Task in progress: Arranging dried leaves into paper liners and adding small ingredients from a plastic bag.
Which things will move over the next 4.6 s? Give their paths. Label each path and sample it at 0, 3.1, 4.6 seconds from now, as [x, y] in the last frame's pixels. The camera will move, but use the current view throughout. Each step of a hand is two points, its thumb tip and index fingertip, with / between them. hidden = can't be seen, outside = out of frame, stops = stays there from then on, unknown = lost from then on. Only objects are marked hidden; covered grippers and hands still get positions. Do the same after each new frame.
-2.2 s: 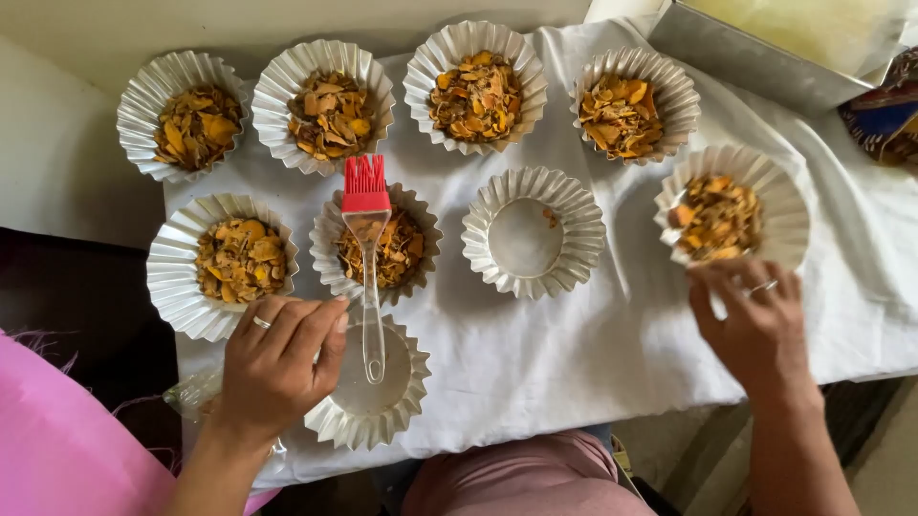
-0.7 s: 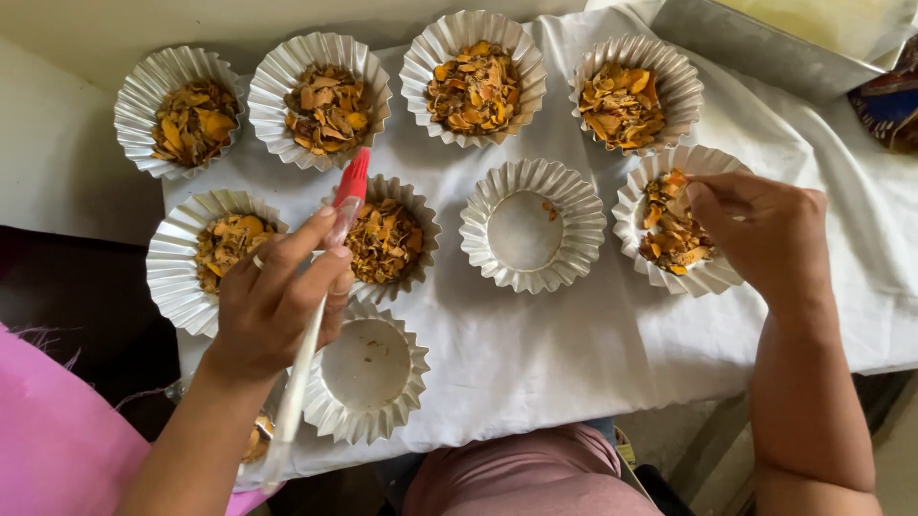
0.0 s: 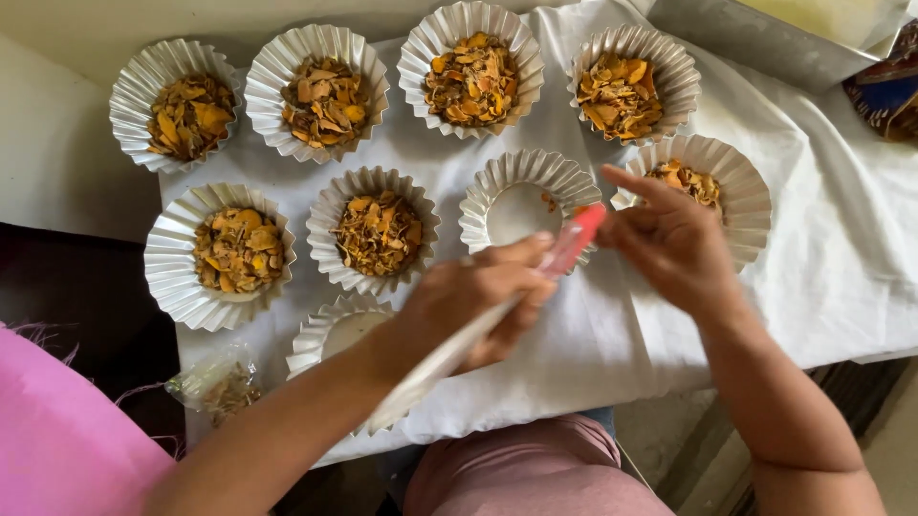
red silicone brush with clear handle: [488, 318] [234, 296] [305, 246]
left hand: [531, 293]/[530, 285] [271, 278]/[237, 280] [397, 244]/[376, 217]

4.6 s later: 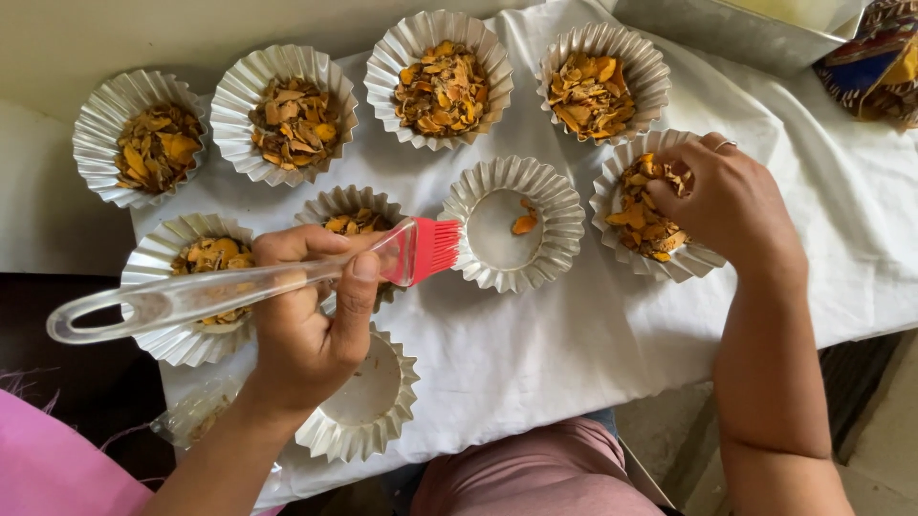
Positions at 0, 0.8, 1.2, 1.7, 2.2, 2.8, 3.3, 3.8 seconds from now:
red silicone brush with clear handle: [273, 280] [433, 264] [448, 273] [307, 212] [311, 221] [312, 237] [448, 296] [299, 313]
round dried orange slice: hidden [586, 213] [566, 219] [481, 242] stops
left hand: [366, 270]/[343, 244] [494, 261]/[482, 235] [492, 259]/[489, 246] [328, 204]/[320, 192] [355, 215]/[315, 204] [415, 223]/[390, 197] [505, 265]/[506, 243] [393, 247]/[380, 214]
right hand: [655, 183]/[659, 165] [600, 217]/[584, 211] [576, 226]/[566, 218] [635, 161]/[634, 148] [632, 180]/[640, 168] [615, 184]/[621, 177] [561, 229]/[549, 219] [516, 260]/[519, 247]

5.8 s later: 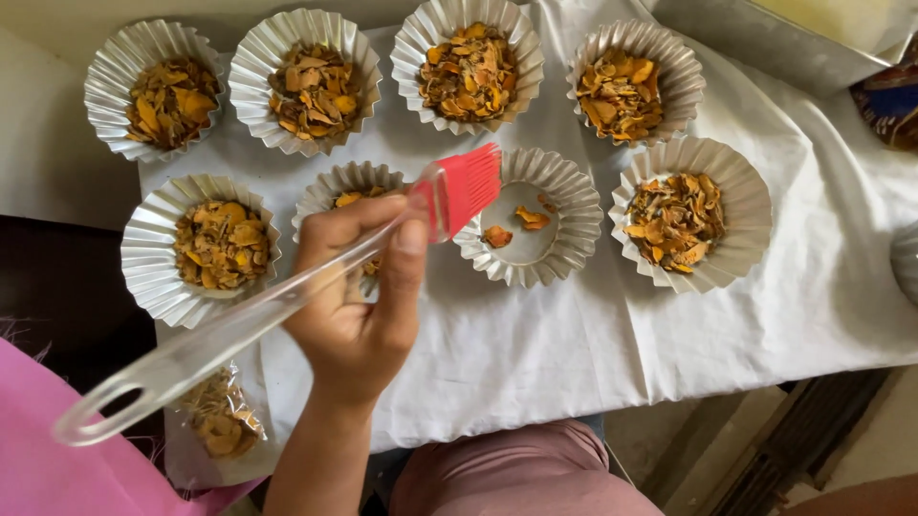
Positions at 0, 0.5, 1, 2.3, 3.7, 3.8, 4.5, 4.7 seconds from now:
red silicone brush with clear handle: [301, 287] [344, 252] [350, 237] [433, 247] [395, 251] [397, 250] [416, 252] [451, 250]
left hand: [411, 234]/[394, 206] [411, 210]/[397, 187] [429, 196]/[415, 174] [498, 211]/[485, 193] [445, 217]/[430, 202] [446, 218]/[432, 202] [466, 227]/[454, 208] [491, 223]/[485, 214]

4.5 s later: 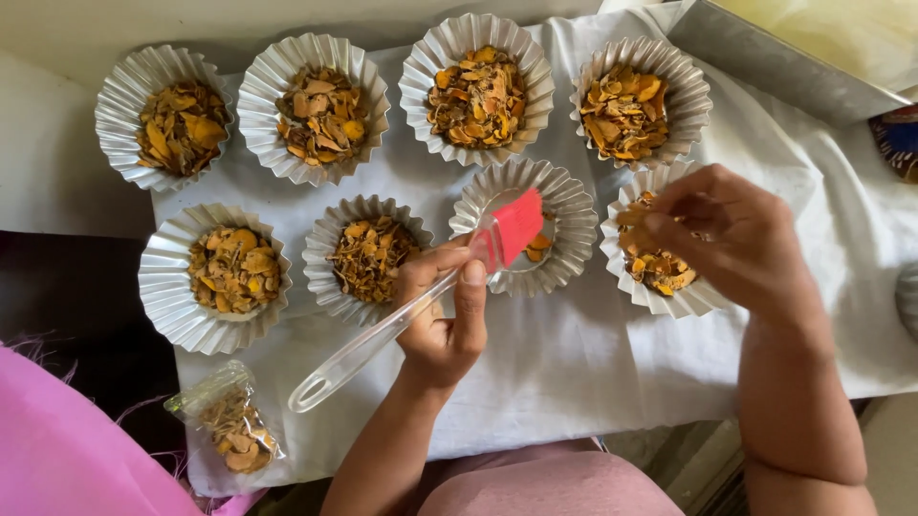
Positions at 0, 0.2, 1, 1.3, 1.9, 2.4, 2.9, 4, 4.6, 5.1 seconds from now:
red silicone brush with clear handle: [426, 298] [460, 294] [398, 293] [404, 292] [459, 305] [409, 299] [402, 301] [410, 293] [454, 287] [387, 300]
left hand: [475, 274]/[463, 254] [499, 269]/[493, 259] [445, 260]/[432, 248] [454, 259]/[440, 246] [508, 283]/[498, 272] [457, 259]/[452, 248] [451, 264]/[435, 252] [462, 263]/[446, 250] [489, 261]/[478, 253] [438, 261]/[419, 255]
right hand: [648, 227]/[658, 209] [573, 227]/[582, 208] [663, 198]/[660, 179] [648, 235]/[675, 228] [578, 227]/[576, 205] [554, 229]/[546, 200] [650, 221]/[680, 241] [692, 232]/[689, 213] [561, 213]/[567, 203] [655, 192]/[656, 190]

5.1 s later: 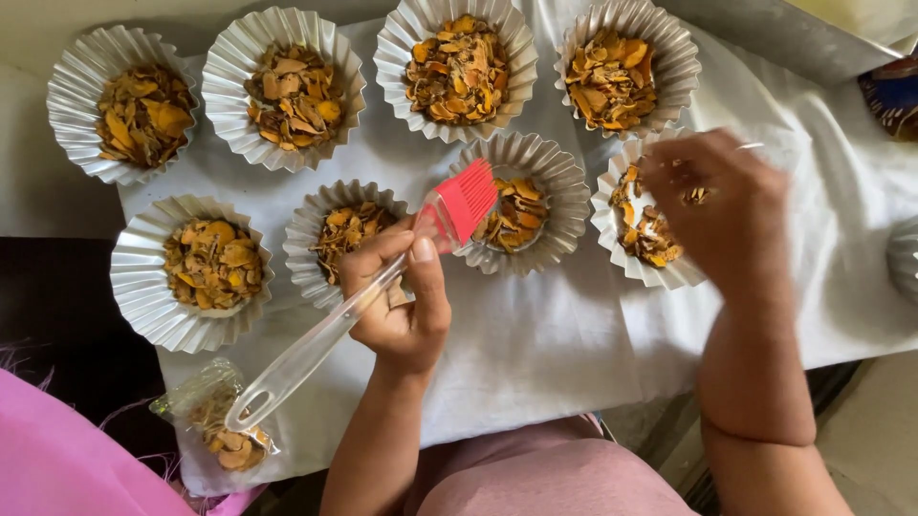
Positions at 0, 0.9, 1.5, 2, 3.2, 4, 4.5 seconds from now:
red silicone brush with clear handle: [373, 291] [388, 290] [435, 272] [350, 286] [376, 284] [409, 281] [451, 288]
left hand: [425, 248]/[404, 242] [442, 250]/[425, 240] [484, 248]/[474, 240] [406, 242]/[396, 238] [430, 248]/[415, 240] [464, 259]/[446, 247] [491, 255]/[480, 249]
right hand: [648, 165]/[648, 162] [645, 187]/[658, 181] [573, 196]/[566, 179] [542, 218]/[533, 193] [642, 208]/[665, 172] [620, 189]/[614, 164] [566, 189]/[560, 170]

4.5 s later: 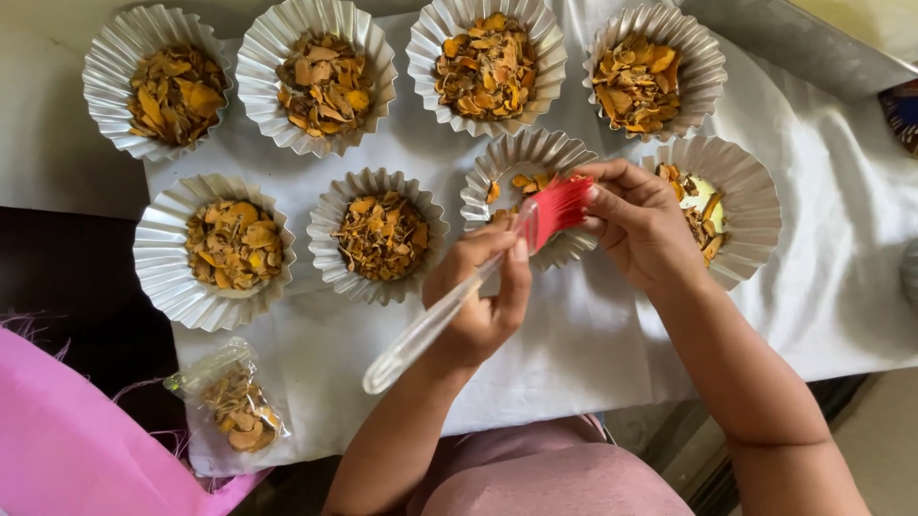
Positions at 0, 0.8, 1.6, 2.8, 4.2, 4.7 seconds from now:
red silicone brush with clear handle: [478, 278] [427, 288] [434, 287] [421, 287] [443, 259] [397, 277]
left hand: [519, 248]/[509, 241] [483, 251]/[465, 240] [488, 250]/[473, 237] [475, 241]/[458, 230] [495, 241]/[486, 234] [459, 234]/[450, 227]
right hand: [589, 190]/[584, 171] [655, 204]/[690, 162] [693, 195]/[697, 180] [656, 206]/[665, 179] [589, 208]/[588, 188] [567, 216]/[569, 185]

